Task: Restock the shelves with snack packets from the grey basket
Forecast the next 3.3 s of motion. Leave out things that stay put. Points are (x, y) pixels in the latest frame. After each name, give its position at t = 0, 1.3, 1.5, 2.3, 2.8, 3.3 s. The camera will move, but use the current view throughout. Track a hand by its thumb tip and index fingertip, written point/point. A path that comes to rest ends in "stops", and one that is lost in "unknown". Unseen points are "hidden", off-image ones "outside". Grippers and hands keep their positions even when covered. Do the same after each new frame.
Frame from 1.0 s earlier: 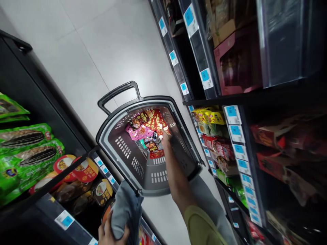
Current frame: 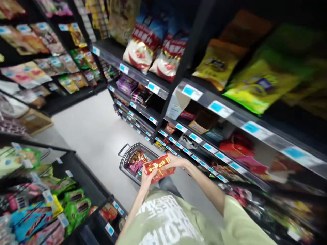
first bunch of red snack packets: (159, 167) outside outside outside (317, 216) outside
left hand: (157, 169)/(151, 163) outside outside outside (307, 224)/(306, 229) (289, 192)/(292, 191)
right hand: (163, 170)/(159, 164) outside unknown

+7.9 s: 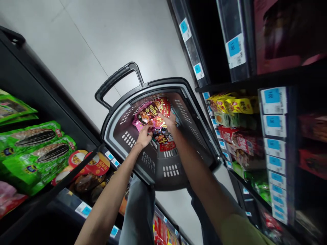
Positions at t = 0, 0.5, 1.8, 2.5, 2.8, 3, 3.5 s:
second bunch of red snack packets: (155, 112) (176, 162) hidden hidden hidden hidden hidden
left hand: (150, 134)/(153, 127) (150, 171)/(143, 150) unknown
right hand: (158, 114)/(162, 112) (182, 174)/(186, 162) unknown

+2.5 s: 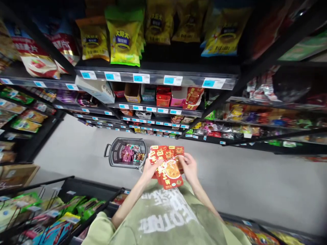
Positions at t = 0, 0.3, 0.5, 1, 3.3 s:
second bunch of red snack packets: (168, 165) (179, 170) (180, 171) (176, 150) (203, 98)
left hand: (163, 161)/(161, 156) (178, 160)/(176, 159) (178, 165)/(175, 163) (175, 145)/(172, 144) (194, 102)/(193, 93)
right hand: (181, 156)/(181, 155) (185, 166)/(179, 164) (187, 167)/(185, 164) unknown

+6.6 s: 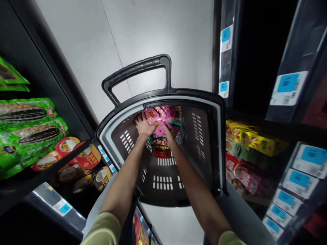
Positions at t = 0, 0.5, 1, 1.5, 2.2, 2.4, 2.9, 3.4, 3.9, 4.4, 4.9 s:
bunch of pink snack packets: (158, 120) (155, 120) (156, 233) hidden hidden hidden hidden hidden hidden hidden hidden
left hand: (158, 121)/(143, 112) (159, 130)/(152, 114) (167, 181)/(155, 150) unknown
right hand: (162, 122)/(164, 123) (159, 125)/(161, 119) (161, 176)/(165, 158) unknown

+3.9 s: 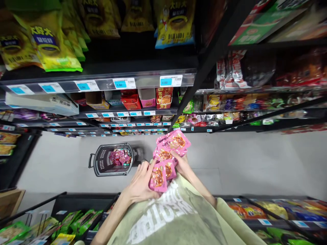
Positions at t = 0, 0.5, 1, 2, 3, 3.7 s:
bunch of pink snack packets: (168, 159) (163, 161) (156, 161) (156, 161) (153, 162) (147, 166)
left hand: (157, 194)/(157, 158) (152, 175)/(152, 166) (140, 178)/(139, 170) (151, 184)/(146, 166) (149, 172)/(146, 162) (127, 176)/(127, 159)
right hand: (171, 151)/(173, 143) (168, 151)/(170, 143) (163, 153)/(166, 145) (163, 152)/(163, 150) (161, 155)/(159, 152) (165, 156)/(166, 153)

